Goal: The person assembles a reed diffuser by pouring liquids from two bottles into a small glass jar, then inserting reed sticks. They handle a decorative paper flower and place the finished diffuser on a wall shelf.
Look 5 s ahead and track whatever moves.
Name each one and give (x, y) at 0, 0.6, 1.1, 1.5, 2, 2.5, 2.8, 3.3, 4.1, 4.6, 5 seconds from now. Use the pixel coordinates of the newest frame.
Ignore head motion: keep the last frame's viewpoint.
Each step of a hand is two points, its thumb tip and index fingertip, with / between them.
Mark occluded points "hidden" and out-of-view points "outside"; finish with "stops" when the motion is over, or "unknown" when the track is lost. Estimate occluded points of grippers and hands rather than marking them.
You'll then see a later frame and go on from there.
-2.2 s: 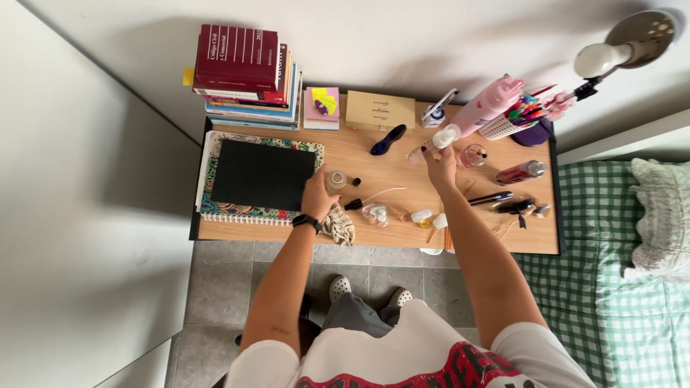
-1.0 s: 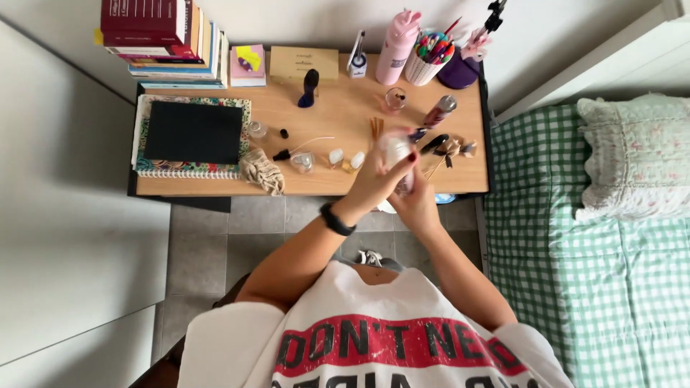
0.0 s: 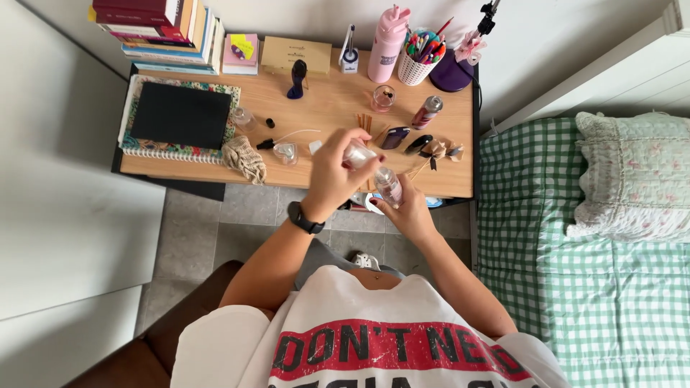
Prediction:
tall clear mist bottle: (388, 186) (381, 168) (375, 160) (361, 151) (257, 146) (170, 162) (159, 157) (232, 126) (388, 185) (404, 189) (403, 181)
white spray pump with tube: (359, 156) (247, 84) (302, 120) (300, 119) (301, 130) stops
small glass jar: (244, 119) (244, 119) (244, 119) (244, 119) (244, 119) (244, 119) (239, 115) (298, 143) (424, 212) (439, 220) (434, 216)
left hand: (380, 157)/(369, 138) (263, 75)/(257, 72) (306, 127)/(298, 115) (306, 127)/(300, 111) (264, 159)/(250, 132) (184, 167)/(164, 151) (175, 160)/(154, 143) (237, 136)/(230, 108) (385, 176)/(401, 171) (410, 184)/(424, 183) (408, 185)/(423, 183)
right hand: (372, 201)/(389, 184) (360, 175)/(379, 163) (363, 164)/(376, 154) (360, 158)/(369, 134) (256, 164)/(265, 130) (244, 135)/(250, 110) (232, 128)/(244, 110) (290, 162)/(306, 128) (410, 226)/(434, 201) (422, 235)/(450, 207) (416, 231)/(445, 202)

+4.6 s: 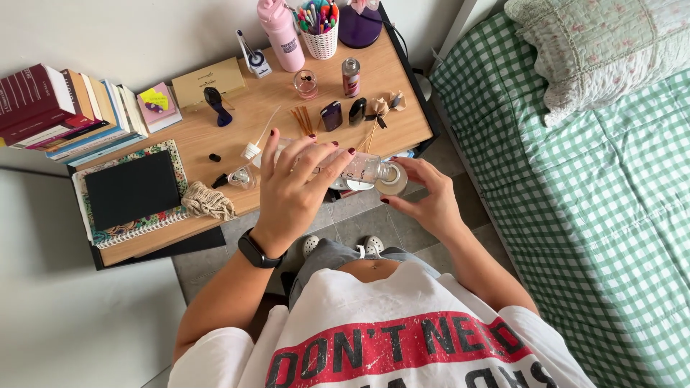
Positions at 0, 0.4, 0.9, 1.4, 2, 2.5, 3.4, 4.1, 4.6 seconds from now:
tall clear mist bottle: (332, 166) (325, 160) (312, 153) (319, 141) (345, 126) (325, 118) (238, 187) (209, 208) (177, 205)
small glass jar: (390, 177) (384, 175) (371, 172) (363, 175) (369, 173) (366, 167) (401, 135) (408, 124) (382, 130)
left hand: (336, 159)/(348, 152) (332, 161)/(344, 152) (324, 157)/(341, 147) (341, 149)/(347, 143) (367, 141)/(370, 136) (350, 135)/(353, 127) (252, 199)/(234, 180) (225, 217)/(201, 204) (194, 211)/(172, 199)
right hand: (382, 197)/(395, 159) (374, 197)/(388, 157) (364, 194)/(375, 155) (356, 192)/(370, 155) (355, 188)/(369, 153) (355, 189)/(365, 152) (394, 142)/(408, 125) (396, 131)/(414, 116) (351, 156)/(351, 141)

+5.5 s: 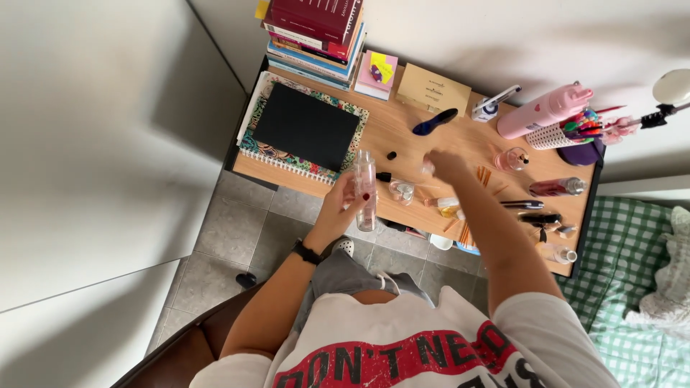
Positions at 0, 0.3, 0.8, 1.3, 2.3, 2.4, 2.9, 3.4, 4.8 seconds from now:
tall clear mist bottle: (365, 192) (389, 183) (438, 195) (423, 200) (443, 262) (450, 264) (476, 284) (490, 295) (368, 150)
white spray pump with tube: (429, 166) (513, 138) (600, 213) (591, 227) (490, 281) (504, 285) (525, 306) (534, 310) (368, 135)
left hand: (369, 196)/(364, 173) (392, 197)/(389, 171) (435, 207)/(447, 181) (420, 212)/(433, 187) (436, 275)/(456, 254) (443, 279)/(460, 254) (467, 296)/(478, 274) (480, 308)/(492, 285) (376, 158)/(364, 137)
right hand: (433, 177)/(425, 160) (498, 155)/(518, 128) (584, 222)/(604, 203) (577, 234)/(583, 227) (517, 287)/(491, 242) (480, 291)/(502, 267) (515, 311)/(523, 291) (525, 311)/(525, 293) (440, 260)/(440, 259)

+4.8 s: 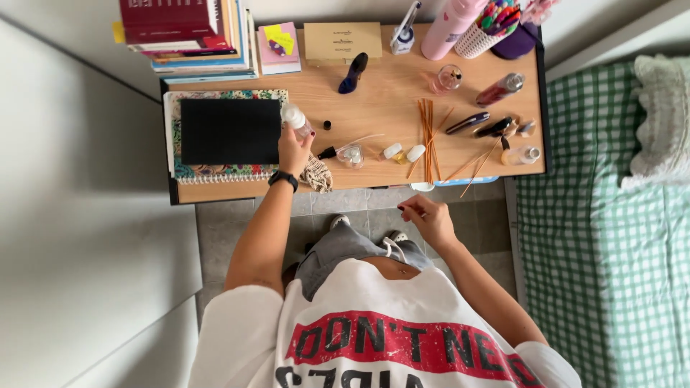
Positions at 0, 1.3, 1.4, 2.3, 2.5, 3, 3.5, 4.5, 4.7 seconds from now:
tall clear mist bottle: (301, 128) (315, 121) stops
white spray pump with tube: (291, 114) (313, 109) stops
heart-shaped glass perfume bottle: (350, 155) (350, 155) (353, 159) (367, 175) (348, 191) (360, 195) (453, 224) (562, 308) (549, 304)
small clear perfume cap: hidden hidden hidden hidden hidden hidden (462, 212) (568, 285) (578, 282)
left hand: (312, 133)/(292, 117) (351, 164)/(364, 144) (350, 165)/(361, 151) (366, 189)/(370, 154) (351, 199)/(351, 172) (363, 205)/(366, 160) (440, 226)/(458, 179) (530, 287)/(544, 255) (521, 289)/(528, 251)
right hand: (403, 209)/(402, 208) (394, 215)/(394, 206) (395, 216)/(395, 206) (388, 213)/(387, 193) (365, 211)/(368, 180) (395, 214)/(400, 172) (440, 209)/(457, 208) (545, 281)/(545, 265) (554, 270)/(559, 261)

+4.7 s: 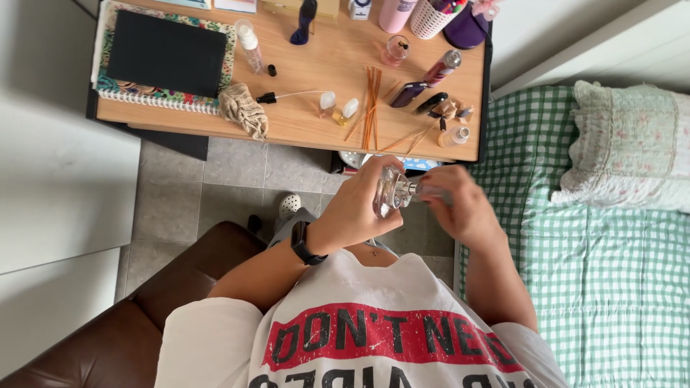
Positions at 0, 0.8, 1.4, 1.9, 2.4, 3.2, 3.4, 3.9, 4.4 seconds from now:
heart-shaped glass perfume bottle: (390, 192) (234, 127) (233, 73) (269, 90) (269, 97) (250, 76) (256, 78) (255, 69) (272, 92)
small clear perfume cap: (437, 194) hidden hidden hidden (295, 113) stops
left hand: (394, 211)/(400, 165) (238, 137)/(245, 106) (247, 93)/(220, 35) (281, 108)/(264, 54) (278, 121)/(278, 64) (262, 99)/(236, 30) (265, 100)/(238, 31) (263, 84)/(235, 20) (277, 116)/(273, 54)
right hand: (427, 194)/(430, 182) (303, 134)/(310, 128) (305, 74)/(301, 101) (281, 67)/(299, 93) (275, 79)/(299, 97) (281, 77)/(276, 61) (283, 83)/(285, 64) (245, 111)/(295, 65) (261, 115)/(303, 93)

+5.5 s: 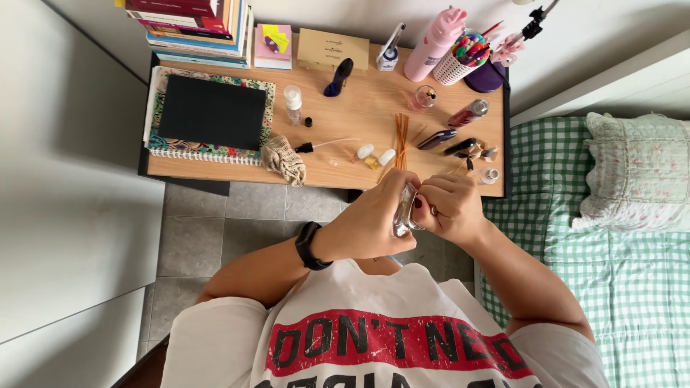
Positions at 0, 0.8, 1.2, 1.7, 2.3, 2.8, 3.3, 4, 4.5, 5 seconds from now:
heart-shaped glass perfume bottle: (406, 210) (510, 284) (520, 302) (468, 271) (438, 243) (420, 236) (420, 234) (338, 206) (320, 165) (319, 160)
left hand: (405, 232)/(420, 186) (501, 304)/(546, 265) (506, 321)/(542, 280) (462, 285)/(479, 251) (435, 264)/(444, 227) (419, 249)/(422, 221) (437, 255)/(434, 223) (353, 220)/(338, 196) (322, 179)/(322, 151) (319, 177)/(322, 148)
right hand: (417, 196)/(430, 211) (515, 328)/(541, 274) (578, 352)/(548, 275) (498, 258)/(491, 252) (462, 234)/(454, 229) (442, 276)/(440, 221) (424, 248)/(428, 230) (457, 206)/(447, 186) (411, 217)/(429, 190) (387, 220)/(385, 213)

